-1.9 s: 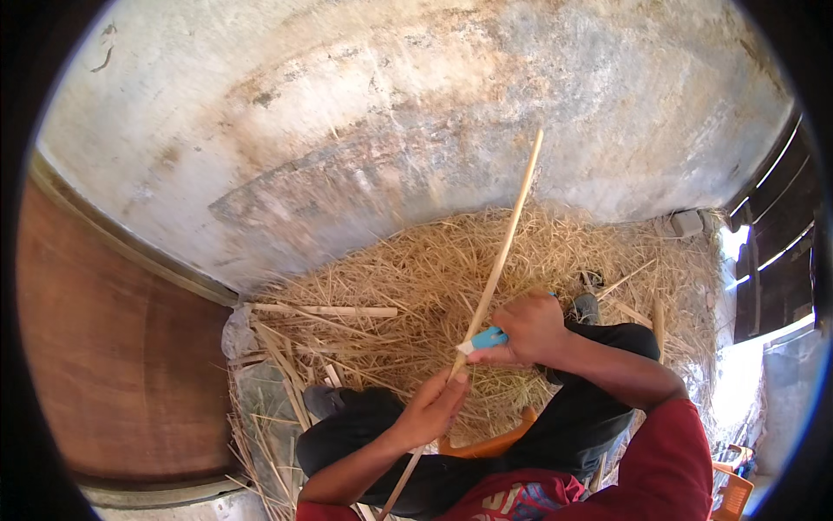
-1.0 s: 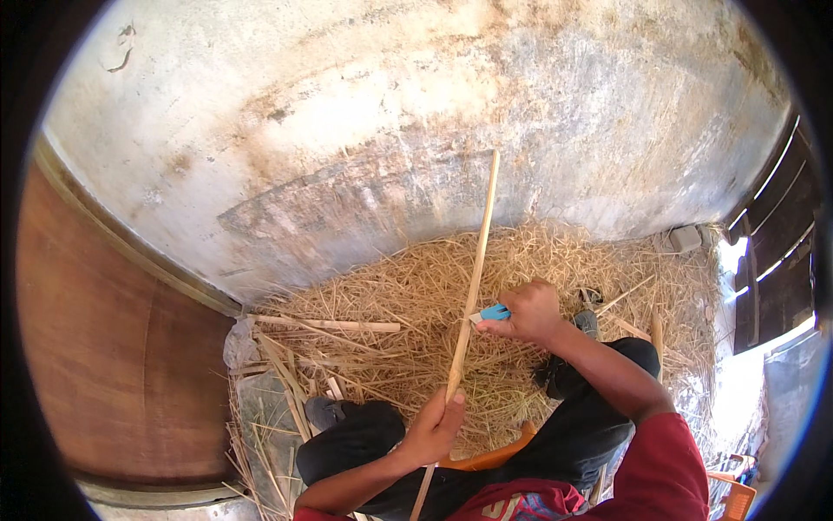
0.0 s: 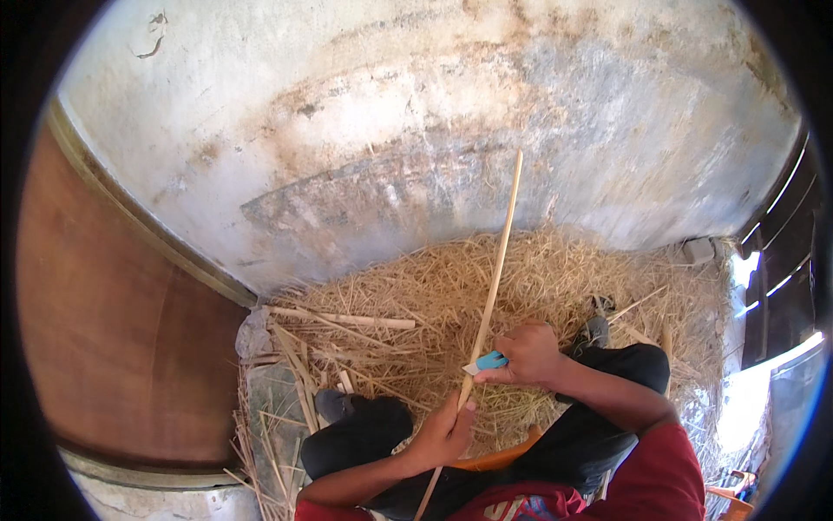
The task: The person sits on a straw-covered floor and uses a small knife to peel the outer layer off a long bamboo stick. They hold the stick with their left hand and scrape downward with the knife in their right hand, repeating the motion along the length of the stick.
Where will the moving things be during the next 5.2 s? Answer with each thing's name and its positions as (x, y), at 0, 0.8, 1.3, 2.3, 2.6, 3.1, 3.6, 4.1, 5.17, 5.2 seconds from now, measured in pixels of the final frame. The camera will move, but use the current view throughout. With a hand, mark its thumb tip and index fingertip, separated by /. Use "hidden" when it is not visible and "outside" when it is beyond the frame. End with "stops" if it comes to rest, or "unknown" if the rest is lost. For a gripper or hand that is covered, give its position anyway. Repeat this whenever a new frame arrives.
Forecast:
long bamboo stick: (484, 326) (489, 337) (484, 352) (480, 376) (477, 371) (494, 377) (471, 378) (481, 359) (468, 378) (478, 378)
small blue knife: (488, 363) (495, 358) (502, 326) (498, 344) (493, 366) (515, 315) (519, 288) (490, 388) (492, 337) (504, 310)
left hand: (474, 407)/(471, 408) (479, 413)/(475, 416) (482, 425)/(489, 408) (473, 449)/(484, 431) (470, 446)/(484, 428) (477, 470)/(486, 448) (464, 472)/(462, 443) (474, 437)/(471, 407) (465, 463)/(451, 428) (466, 465)/(454, 429)
right hand: (481, 376)/(520, 351) (487, 368)/(521, 343) (491, 345)/(527, 330) (483, 365)/(517, 349) (483, 385)/(519, 356) (503, 336)/(533, 312) (509, 298)/(537, 292) (489, 409)/(511, 378) (478, 359)/(512, 341) (481, 344)/(514, 330)

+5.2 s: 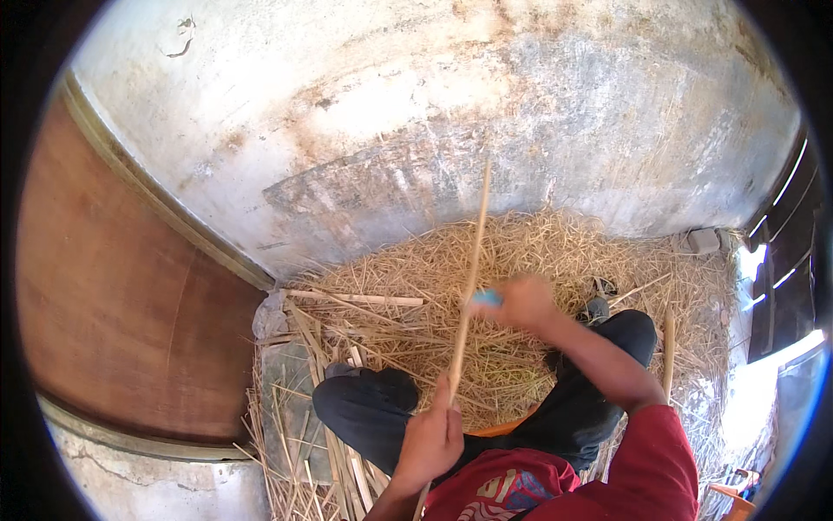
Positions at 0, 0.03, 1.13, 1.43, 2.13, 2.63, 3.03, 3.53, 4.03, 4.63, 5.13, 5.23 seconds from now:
long bamboo stick: (462, 332) (471, 333) (464, 357) (450, 346) (472, 334) (499, 334) (458, 335) stops
small blue knife: (487, 300) (498, 275) (487, 314) (470, 342) (501, 271) (488, 315) (474, 357) (464, 358) (489, 266) (483, 317) (476, 368) (472, 371)
left hand: (456, 415)/(445, 380) (457, 417)/(447, 382) (456, 430)/(456, 401) (448, 423)/(446, 391) (459, 444)/(462, 417) (468, 465)/(469, 437) (438, 404)/(457, 383) (442, 410)/(455, 389) (449, 423)/(461, 404) (433, 433)/(457, 416) (434, 401)/(462, 399) (435, 403)/(463, 401)
right hand: (473, 317)/(507, 306) (475, 304)/(509, 296) (474, 328)/(508, 318) (461, 365)/(492, 336) (491, 279)/(520, 266) (578, 175)/(594, 204) (467, 376)/(499, 352) (457, 379)/(491, 356) (476, 280)/(502, 270) (557, 194)/(579, 221) (468, 390)/(503, 366) (466, 393)/(500, 366)

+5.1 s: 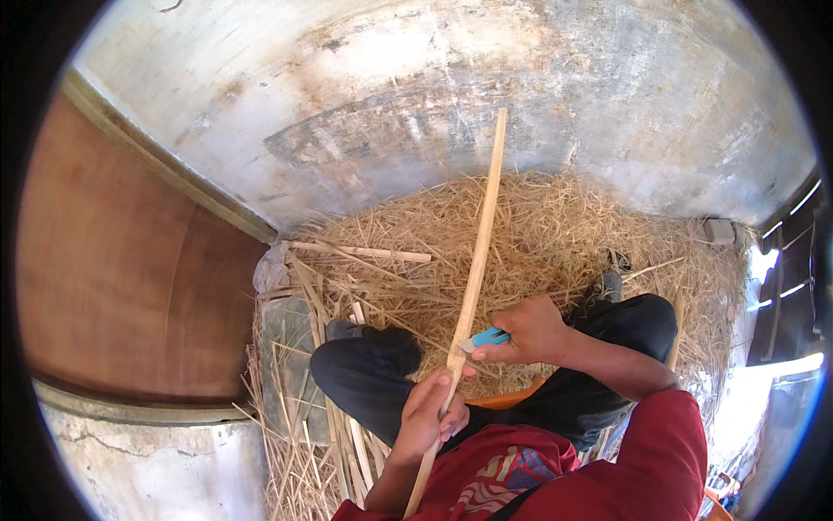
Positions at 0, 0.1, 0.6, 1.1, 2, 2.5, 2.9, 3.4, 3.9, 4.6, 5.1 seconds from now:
long bamboo stick: (470, 306) (469, 308) (471, 312) (507, 325) (470, 311) (476, 320) (471, 316) (467, 312) (484, 316) (474, 309) (464, 315)
small blue knife: (487, 339) (483, 342) (505, 251) (566, 157) (487, 329) (506, 262) (484, 350) (486, 330) (531, 188) (501, 318) (488, 319)
left hand: (441, 375)/(471, 373) (442, 377)/(472, 375) (447, 390)/(472, 385) (462, 436)/(485, 431) (440, 379)/(468, 388) (448, 391)/(465, 404) (444, 384)/(457, 395) (441, 379)/(461, 394) (441, 418)/(459, 436) (454, 387)/(467, 400) (453, 400)/(459, 411)
right hand: (477, 363)/(515, 338) (475, 366)/(513, 338) (486, 270)/(524, 258) (552, 159)/(576, 164) (478, 346)/(515, 322) (489, 278)/(516, 267) (473, 372)/(504, 347) (479, 354)/(519, 316) (514, 194)/(544, 190) (491, 341)/(526, 318) (477, 352)/(515, 324)

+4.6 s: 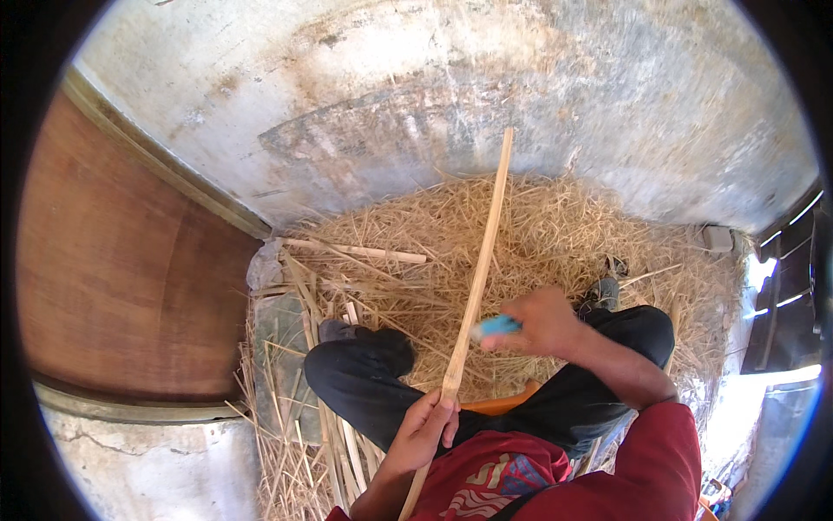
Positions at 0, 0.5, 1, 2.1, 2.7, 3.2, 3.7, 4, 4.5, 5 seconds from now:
long bamboo stick: (469, 318) (458, 325) (482, 335) (469, 313) (506, 337) (459, 319) (464, 321) (460, 325) (487, 319) (452, 311)
small blue knife: (496, 327) (483, 327) (533, 230) (487, 327) (482, 342) (478, 353) (506, 246) (490, 298) (538, 190) (526, 205)
left hand: (447, 397)/(460, 409) (446, 411)/(451, 421) (455, 433)/(456, 443) (446, 389)/(459, 403) (466, 444)/(468, 452) (436, 398)/(452, 411) (445, 415)/(454, 425) (443, 419)/(450, 427) (457, 434)/(458, 438) (432, 418)/(443, 426)
right hand: (485, 351)/(521, 328) (471, 361)/(510, 333) (509, 250)/(546, 241) (478, 342)/(517, 314) (558, 168)/(575, 199) (467, 377)/(502, 343) (487, 268)/(516, 254) (472, 324)/(513, 300) (522, 201)/(551, 193) (579, 164)/(596, 194)

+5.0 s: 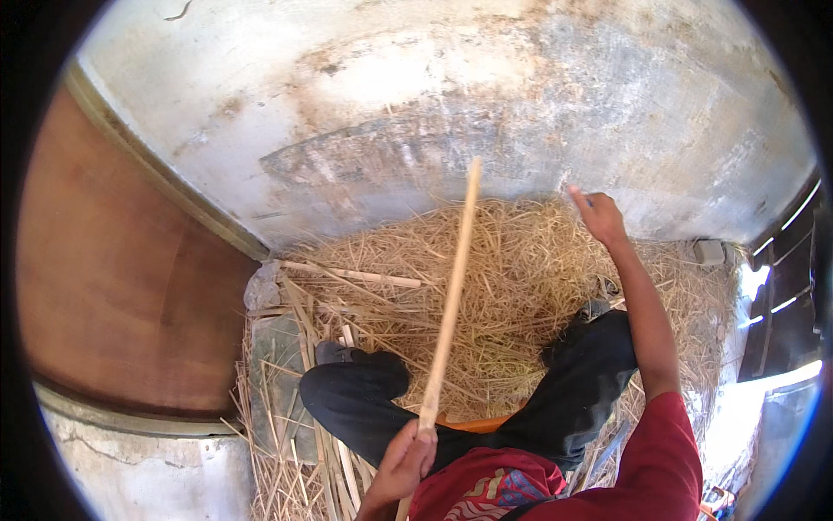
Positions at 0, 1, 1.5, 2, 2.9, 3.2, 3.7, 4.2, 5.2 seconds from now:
long bamboo stick: (446, 332) (460, 329) (523, 347) (485, 328) (554, 359) (469, 332) (446, 335) (438, 340) (449, 344)
small blue knife: (518, 230) (493, 263) (510, 247) (526, 231) hidden hidden (467, 356) (458, 362) (493, 242)
left hand: (427, 433)/(437, 441) (440, 438)/(446, 446) (441, 458)/(447, 463) (447, 445)/(450, 458) (455, 510)/(470, 480) (449, 441)/(457, 424) (427, 406)/(447, 387) (420, 410)/(441, 390) (429, 432)/(445, 407)
right hand: (569, 189)/(586, 218) (477, 280)/(516, 260) (580, 160)/(586, 182) (512, 240)/(538, 243) (588, 169)/(606, 194) (561, 182)/(577, 209) (459, 381)/(494, 346) (449, 383)/(484, 349) (472, 263)/(506, 255)

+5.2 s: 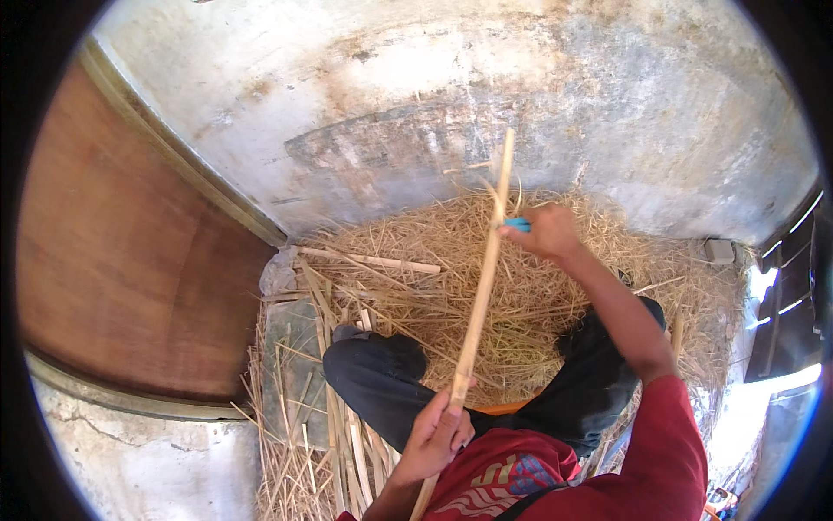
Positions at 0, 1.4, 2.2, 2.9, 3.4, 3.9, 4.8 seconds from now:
long bamboo stick: (478, 315) (493, 306) (487, 305) (527, 320) (475, 291) (487, 299) (480, 289)
small blue knife: (517, 224) (531, 213) (527, 204) (511, 274) (493, 333) (521, 224) (515, 263)
left hand: (457, 403)/(472, 380) (455, 386)/(483, 384) (450, 411)/(479, 404) (463, 459)/(482, 453) (450, 379)/(474, 376) (461, 396)/(483, 389) (451, 377)/(478, 377)
right hand: (497, 243)/(528, 237) (492, 271)/(523, 258) (509, 212)/(541, 214) (617, 154)/(630, 183) (488, 358)/(524, 327) (502, 238)/(537, 230) (502, 280)/(539, 273)

